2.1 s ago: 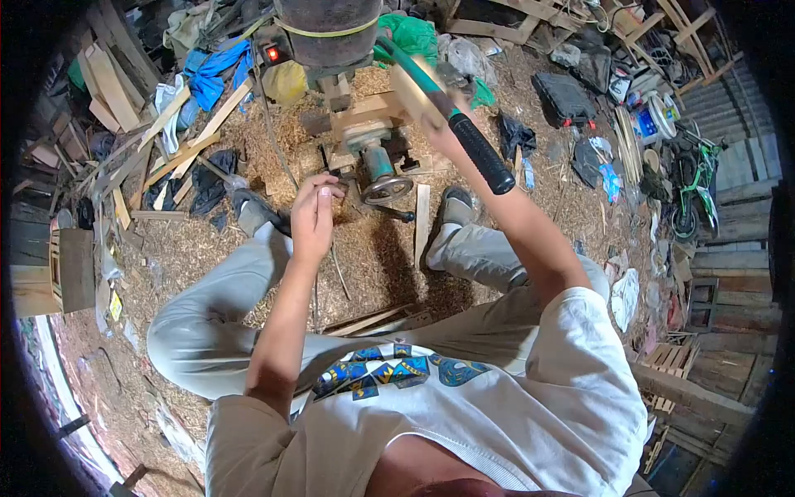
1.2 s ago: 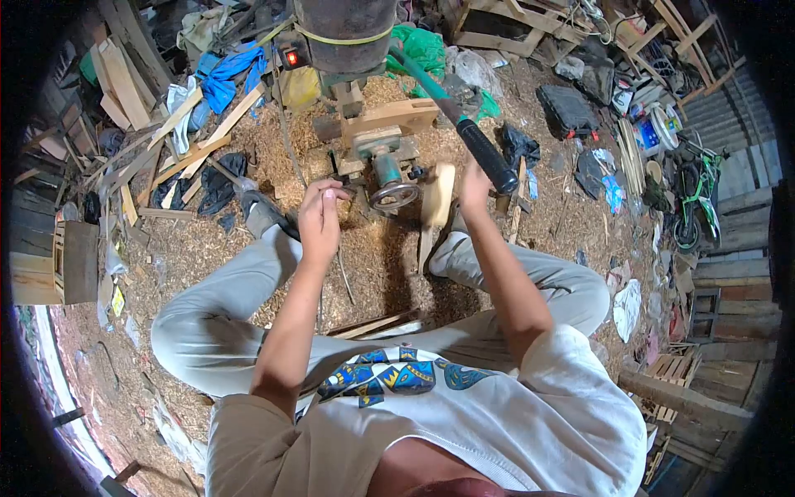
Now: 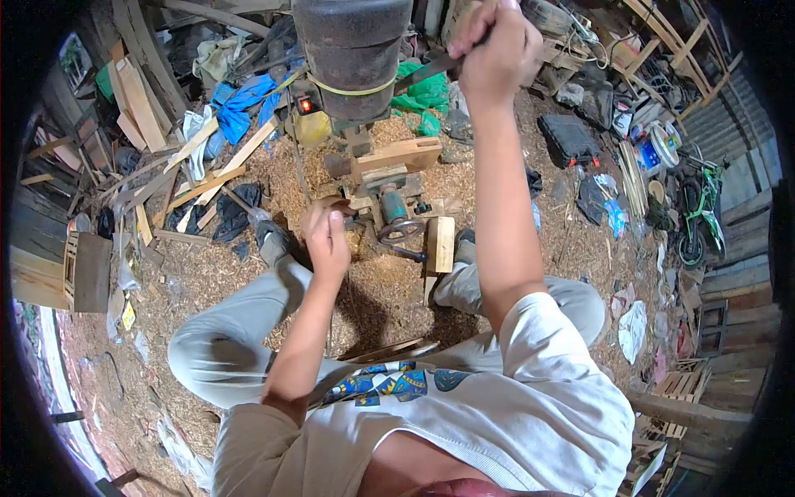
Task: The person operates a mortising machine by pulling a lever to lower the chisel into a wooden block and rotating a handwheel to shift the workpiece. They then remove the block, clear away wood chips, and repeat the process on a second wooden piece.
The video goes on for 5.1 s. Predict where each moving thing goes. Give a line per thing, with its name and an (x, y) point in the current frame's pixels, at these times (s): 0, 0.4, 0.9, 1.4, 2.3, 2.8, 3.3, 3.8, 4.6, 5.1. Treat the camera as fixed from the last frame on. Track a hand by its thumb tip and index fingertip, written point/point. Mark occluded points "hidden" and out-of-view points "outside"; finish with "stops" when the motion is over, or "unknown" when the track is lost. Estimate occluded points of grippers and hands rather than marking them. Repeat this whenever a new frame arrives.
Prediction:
green lever with black grip: (457, 55) (449, 45) (465, 75) (412, 35) stops
dark metal crank handle: (344, 216) (348, 206) (343, 212) (342, 219) (338, 226) (333, 227) (355, 222) (361, 225) (359, 222) (352, 224)
left hand: (338, 210)/(345, 210) (355, 205)/(361, 210) (350, 218)/(360, 224) (322, 222)/(336, 227) (309, 225)/(327, 227) (310, 217)/(305, 212) (369, 221)/(374, 222) (374, 220)/(378, 208) (340, 220)/(360, 215) (428, 229)/(432, 218)
right hand: outside/(482, 36) outside/(475, 19) (536, 65)/(489, 21) (378, 229)/(417, 209) (401, 221)/(421, 223) (403, 212)/(416, 216) (427, 212)/(435, 217) (458, 228)/(470, 213) (403, 226)/(417, 219) (481, 232)/(484, 232)

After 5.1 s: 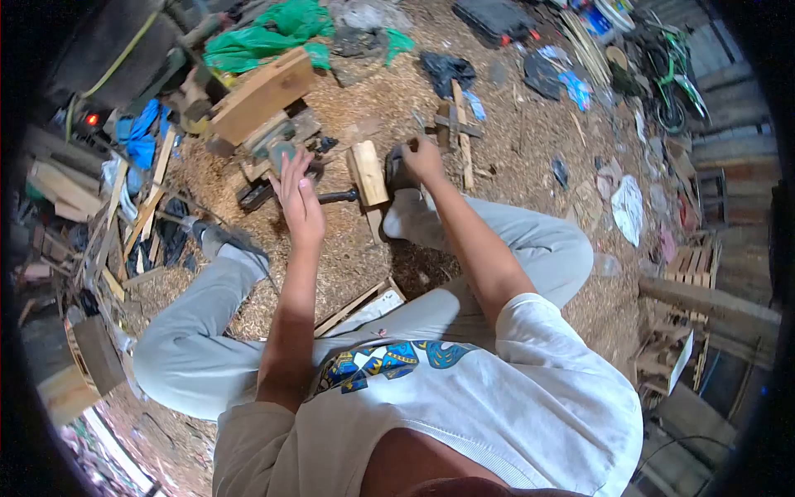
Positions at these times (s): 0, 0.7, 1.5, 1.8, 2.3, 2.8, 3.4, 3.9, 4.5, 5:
dark metal crank handle: (256, 196) (256, 196) (256, 196) (256, 196) (257, 196) (233, 211) (212, 219) (192, 223) stops
long thin wooden stick: (463, 134) (462, 123) (489, 105) (437, 107) (271, 105) (247, 110) (277, 162) (346, 159) (344, 127) (341, 149)
small weathered wooden spacer block: (266, 132) (266, 132) (266, 132) (266, 132) (266, 132) (266, 132) (266, 132) (266, 132) (266, 132) (248, 145)
left hand: (303, 176)/(312, 159) (342, 173)/(358, 172) (324, 168)/(343, 169) (307, 169)/(328, 169) (227, 202)/(254, 194) (205, 226)/(232, 217) (220, 216)/(237, 208) (247, 186)/(248, 177) (236, 191)/(235, 184) (237, 164)/(222, 154)
right hand: (402, 145)/(408, 144) (459, 169)/(470, 166) (466, 124)/(480, 133) (435, 130)/(430, 138) (316, 163)/(317, 135) (295, 192)/(294, 138) (337, 233)/(332, 192) (370, 196)/(378, 178) (381, 155)/(380, 136) (380, 202)/(383, 173)

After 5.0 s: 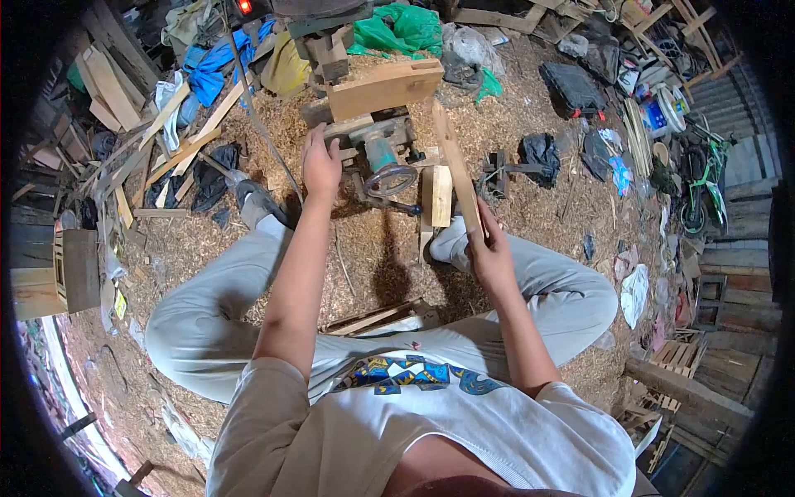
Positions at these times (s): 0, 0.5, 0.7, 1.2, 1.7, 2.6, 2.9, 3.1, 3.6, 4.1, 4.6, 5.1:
long thin wooden stick: (457, 170) (362, 151) (353, 120) (360, 107) (331, 96) (329, 100) (333, 93) (332, 103) (340, 91) (335, 93) (381, 128) (432, 107)
small weathered wooden spacer block: (347, 127) (325, 149) (327, 158) (340, 187) (339, 188) (336, 188) (336, 187) (337, 185) (335, 185) (335, 184) (334, 179) (328, 179)
left hand: (334, 140)/(322, 124) (309, 174)/(299, 161) (314, 179)/(303, 172) (327, 202)/(318, 190) (326, 201)/(317, 191) (324, 201)/(316, 189) (325, 200)/(316, 189) (325, 199)/(316, 189) (322, 199)/(313, 188) (322, 198)/(313, 188) (323, 194)/(314, 184) (316, 193)/(306, 183)
right hand: (471, 229)/(478, 204) (437, 230)/(421, 192) (430, 178)/(404, 145) (424, 135)/(391, 108) (419, 126)/(387, 103) (416, 114)/(381, 97) (413, 115)/(380, 95) (417, 123)/(382, 104) (411, 118)/(382, 91) (411, 115)/(384, 88) (449, 199)/(432, 169) (462, 204)/(469, 164)

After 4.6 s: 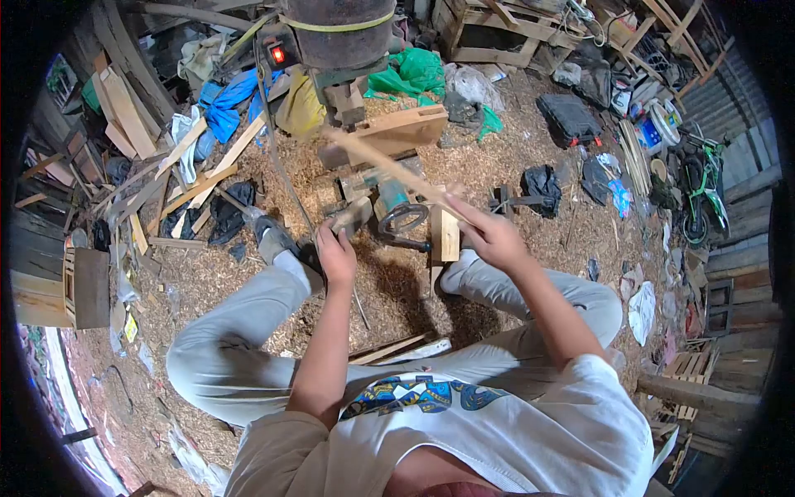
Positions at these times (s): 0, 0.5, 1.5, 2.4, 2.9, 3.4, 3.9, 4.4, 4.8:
long thin wooden stick: (395, 170) (442, 148) (367, 154) (337, 139) (343, 141) (414, 174) (424, 165) (362, 157) (349, 140)
right hand: (459, 233)/(442, 206) (470, 236)/(476, 200) (434, 196)/(412, 169) (398, 148)/(371, 133) (398, 159)/(373, 138) (473, 230)/(462, 199) (462, 226)/(461, 199) (427, 200)/(409, 171) (415, 165)/(390, 144)

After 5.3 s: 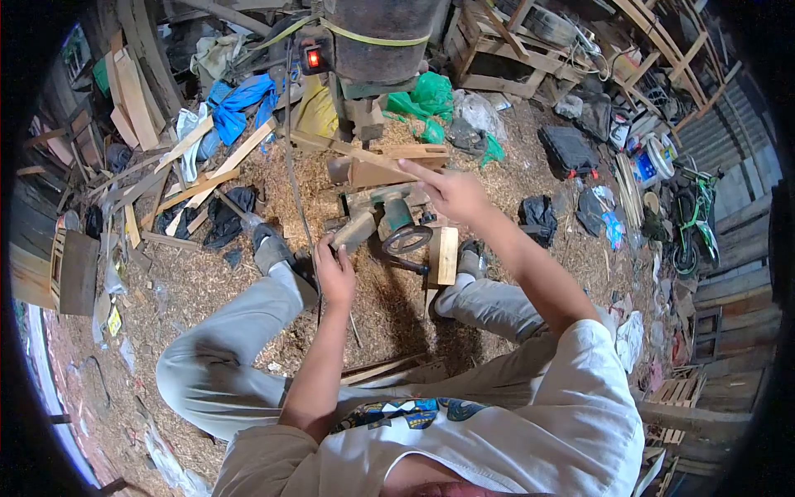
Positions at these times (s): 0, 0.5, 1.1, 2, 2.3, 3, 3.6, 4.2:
long thin wooden stick: (360, 154) (353, 193) (444, 211) (464, 216) (454, 221) stops
small weathered wooden spacer block: (353, 232) (353, 233) (360, 239) (363, 234) (346, 227) (359, 217) (405, 200) (413, 166)
left hand: (340, 247)/(331, 238) (339, 248)/(328, 237) (346, 253)/(337, 240) (348, 244)/(339, 234) (333, 240)/(322, 231) (343, 226)/(331, 215) (393, 210)/(380, 195) (361, 190)/(349, 178)
right hand: (421, 187)/(402, 159) (438, 212)/(415, 187) (477, 271)/(477, 269) (464, 249)/(479, 235) (402, 266)/(421, 227) (404, 220)/(432, 227) (426, 208)/(412, 178) (430, 169)/(426, 153)

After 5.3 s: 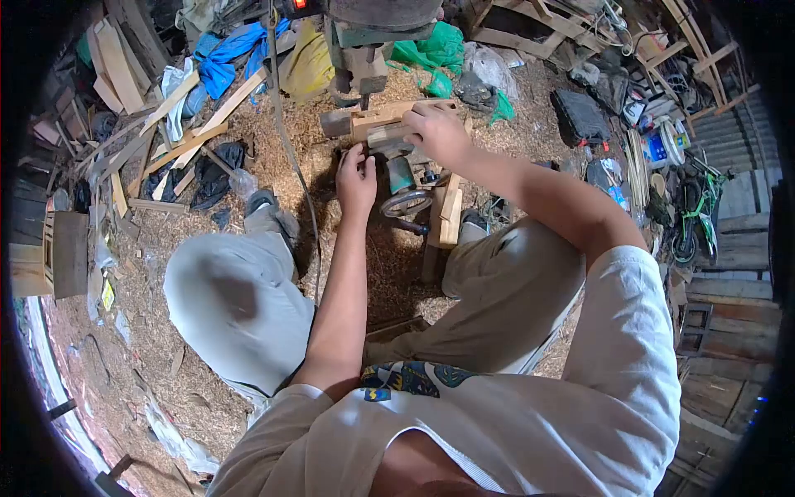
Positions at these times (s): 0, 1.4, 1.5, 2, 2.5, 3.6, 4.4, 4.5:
long brown mortised wooden block: (400, 118) (445, 116) (459, 115) (485, 141) (459, 185) (441, 189) (435, 204) (435, 203)
small weathered wooden spacer block: (390, 137) (398, 147) (396, 147) (411, 173) stops
left hand: (370, 157)/(361, 144) (371, 158)/(373, 152) (370, 158)/(371, 150) (424, 173)/(407, 141) (430, 204)/(437, 167) (387, 202)/(378, 154) (391, 238)/(394, 180) (378, 231)/(374, 165)
right hand: (411, 135)/(408, 121) (467, 117)/(457, 101) (479, 115)/(469, 99) (513, 162)/(510, 134) (495, 218)/(501, 185) (460, 219)/(475, 186) (454, 241)/(467, 214) (453, 242)/(463, 212)

